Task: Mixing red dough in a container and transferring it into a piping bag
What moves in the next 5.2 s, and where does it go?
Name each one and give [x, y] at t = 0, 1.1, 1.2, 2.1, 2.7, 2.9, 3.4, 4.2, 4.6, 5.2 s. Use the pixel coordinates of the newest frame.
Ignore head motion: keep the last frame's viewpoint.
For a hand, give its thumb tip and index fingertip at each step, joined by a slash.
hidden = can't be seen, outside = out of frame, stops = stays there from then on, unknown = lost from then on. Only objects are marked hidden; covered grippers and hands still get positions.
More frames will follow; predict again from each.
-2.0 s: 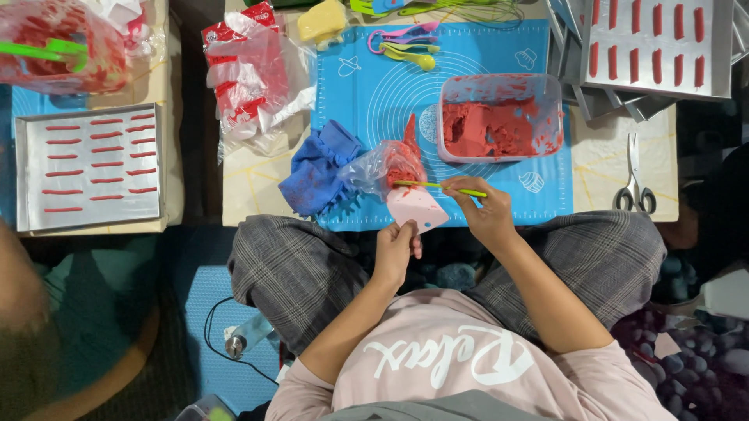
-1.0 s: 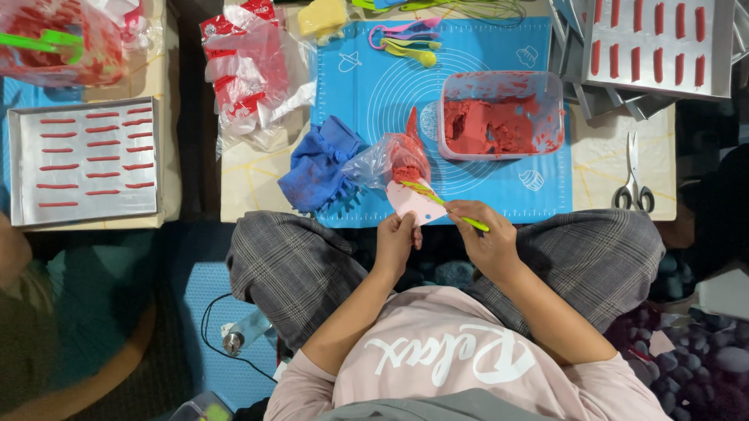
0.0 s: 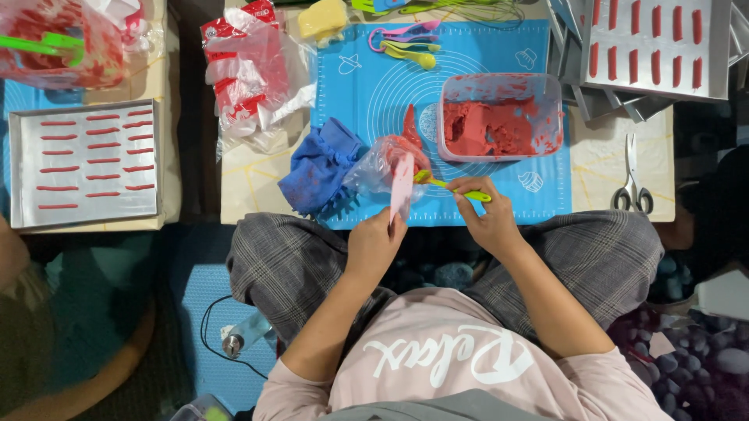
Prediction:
lime green spatula: [452, 187] [459, 193] [468, 191] [499, 183] [582, 119] [585, 113] [574, 111] [555, 118] stops
pink dough scraper: [401, 187] [417, 177] [415, 175] [396, 158] [494, 98] [494, 94] [494, 83] [464, 94] stops
piping bag with red dough: [398, 152] [398, 152] [398, 152] [398, 152] [398, 152] [398, 152] [398, 152] [401, 176] [421, 153] [483, 181]
left hand: [398, 217]/[392, 229] [402, 190]/[400, 193] [401, 189]/[399, 193] [378, 173]/[379, 166] [490, 92]/[484, 90] [485, 82]/[485, 86] [486, 86]/[496, 34] [369, 177]/[362, 174] [356, 123]/[362, 135] [475, 141]/[475, 160]
right hand: [455, 192]/[458, 192] [466, 200]/[471, 201] [479, 196]/[485, 198] [516, 187]/[523, 191] [597, 105]/[608, 105] [592, 101]/[604, 100] [584, 100]/[588, 114] [425, 201]/[420, 204] [462, 165]/[460, 169] [434, 209]/[443, 178]

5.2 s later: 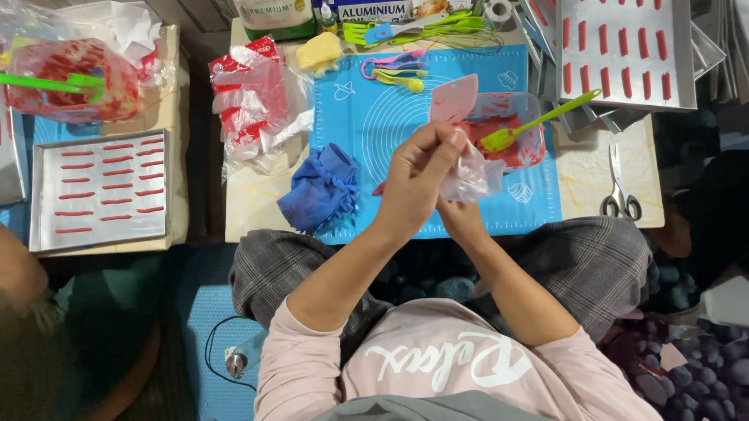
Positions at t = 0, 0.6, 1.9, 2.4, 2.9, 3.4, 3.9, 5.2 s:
piping bag with red dough: [466, 173] [415, 204] [408, 194] [418, 193] [412, 179] [417, 174] [431, 159] [412, 174]
left hand: [459, 137]/[461, 155] [362, 158]/[396, 163] [376, 148]/[376, 157] [406, 158]/[389, 147] [401, 154]/[375, 137] [413, 144]/[395, 133] [452, 150]/[427, 141] [401, 145]/[389, 141]
right hand: [427, 208]/[435, 177] [404, 225]/[405, 200] [437, 199]/[444, 176] [449, 186]/[451, 188] [439, 193]/[439, 162] [426, 200]/[446, 198] [450, 182]/[460, 166] [473, 179]/[466, 180]

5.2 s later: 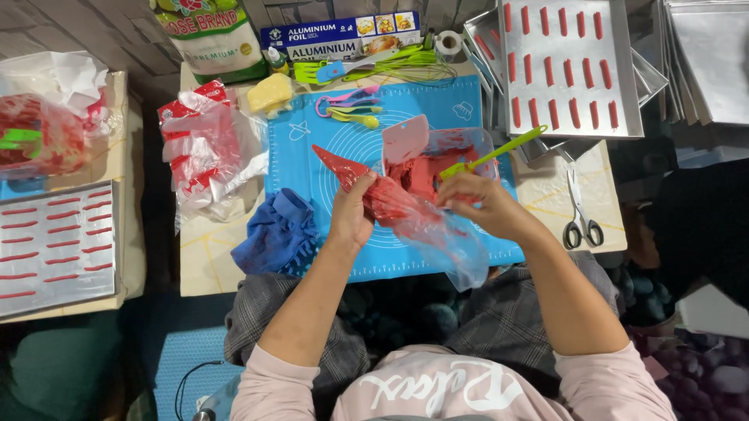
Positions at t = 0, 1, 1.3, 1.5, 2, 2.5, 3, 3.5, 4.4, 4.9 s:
piping bag with red dough: [389, 202] [402, 195] [393, 191] [391, 191] [387, 197] [408, 207] [394, 212] [393, 206] stops
left hand: [377, 174]/[365, 170] [415, 181]/[397, 176] [403, 170]/[380, 167] [390, 166]/[373, 166] [380, 162]/[373, 163] [424, 188]/[390, 161] [374, 172]/[375, 172] [396, 178]/[387, 176] [390, 178]/[383, 180] [403, 181]/[387, 179]
right hand: [447, 205]/[440, 206] [425, 205]/[434, 198] [415, 222]/[424, 219] [420, 220]/[429, 224] [440, 199]/[439, 191] [421, 217]/[426, 217] [431, 225]/[436, 225] [411, 232]/[410, 235] [408, 215]/[419, 217] [428, 221]/[427, 195]

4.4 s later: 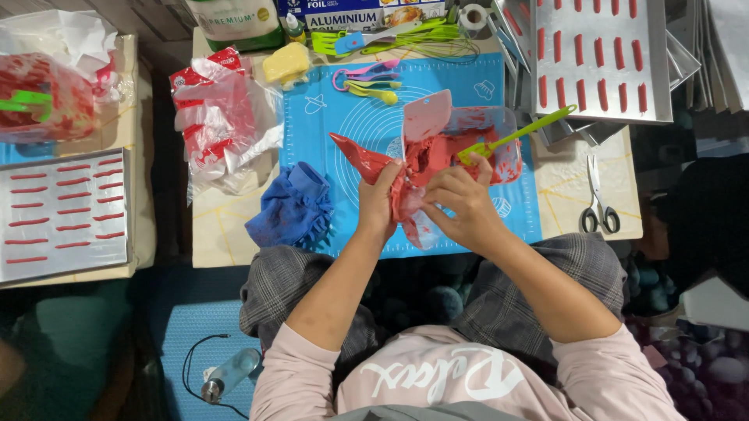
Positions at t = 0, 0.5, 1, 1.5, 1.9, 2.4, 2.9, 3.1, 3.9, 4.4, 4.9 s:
piping bag with red dough: [399, 189] [405, 190] [408, 183] [403, 186] [402, 185] [381, 178] [382, 175] [383, 175] [403, 190] [401, 174] [381, 177]
left hand: [399, 163]/[391, 166] [412, 166]/[396, 164] [439, 185]/[417, 172] [421, 167]/[402, 161] [404, 157]/[387, 156] [355, 144]/[348, 152] [346, 145]/[339, 154] [353, 145]/[346, 152] [410, 165]/[402, 157] [441, 184]/[433, 168] [409, 169]/[422, 208]
right hand: [416, 201]/[427, 204] [436, 208]/[435, 182] [416, 225]/[429, 229] [426, 228]/[415, 217] [426, 219]/[424, 223] [451, 185]/[458, 182] [464, 171]/[473, 176] [471, 180]/[479, 172] [413, 214]/[418, 220] [426, 215]/[431, 213] [407, 222]/[426, 233]

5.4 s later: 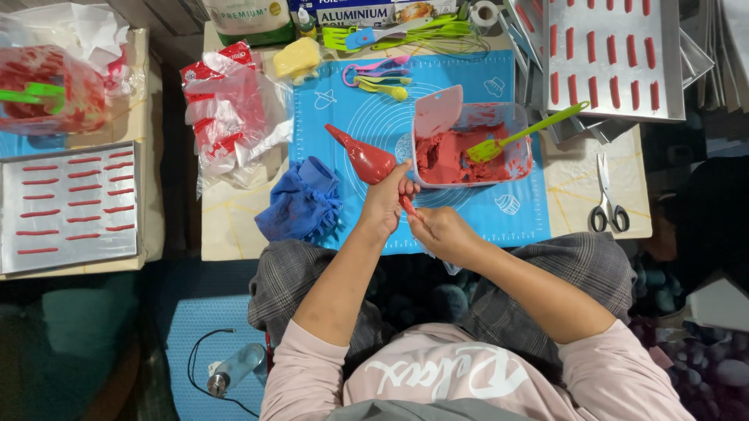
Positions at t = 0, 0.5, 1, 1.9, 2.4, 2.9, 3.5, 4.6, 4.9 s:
piping bag with red dough: [379, 167] [386, 160] [388, 154] [374, 175] [373, 172] [381, 164] [405, 206] stops
empty metal baking tray: hidden hidden hidden hidden hidden hidden hidden [527, 44] [539, 27]
stack of metal trays with piped red strips: [612, 49] [612, 49] [612, 49] [612, 49] [612, 49] [612, 49] [612, 49] [666, 2] outside
left hand: [408, 159]/[400, 190] [415, 163]/[401, 181] [406, 148]/[388, 149] [383, 172]/[358, 171] [382, 169]/[357, 171] [388, 160]/[348, 141] [536, 49]/[535, 45] [533, 90]/[520, 84] [529, 38]/[522, 41]
right hand: [409, 220]/[428, 238] [408, 223]/[427, 235] [424, 217]/[440, 223] [594, 102]/[589, 111] [583, 100]/[591, 101] [588, 107]/[593, 105] [673, 120]/[661, 124] [637, 116]/[650, 105] [662, 105]/[677, 91]

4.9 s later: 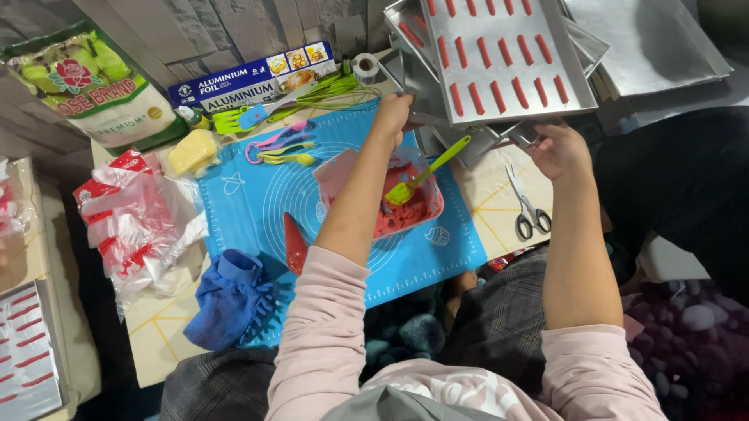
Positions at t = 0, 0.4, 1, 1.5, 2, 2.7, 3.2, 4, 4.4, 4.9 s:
clear plastic dough container: [385, 193] [385, 193] [385, 193] [385, 193] [385, 193] [385, 193] [385, 193] [385, 193] [381, 189] [363, 154]
empty metal baking tray: [419, 82] [381, 80] [257, 127] [228, 215] [214, 212] [225, 206] [211, 204] [203, 203] [203, 204] [193, 204]
stack of metal trays with piped red strips: [504, 51] [520, 41] [497, 61] [500, 59] [517, 57] [468, 76] [472, 76] [468, 84] stops
left hand: [412, 93]/[410, 95] [336, 107]/[345, 109] [188, 216]/[198, 203] [173, 318]/[181, 305] [170, 323]/[180, 305] [181, 314]/[192, 298] [177, 313]/[189, 294] [178, 309]/[183, 292] [179, 309]/[185, 292] [172, 309]/[178, 293]
right hand: [540, 127]/[548, 113] [554, 125]/[556, 108] [537, 135]/[533, 125] [542, 129]/[538, 122] [562, 127]/[559, 120] [520, 131]/[519, 118] [524, 129]/[518, 123] [446, 185]/[450, 188] [438, 200]/[447, 195] [421, 166]/[428, 162]

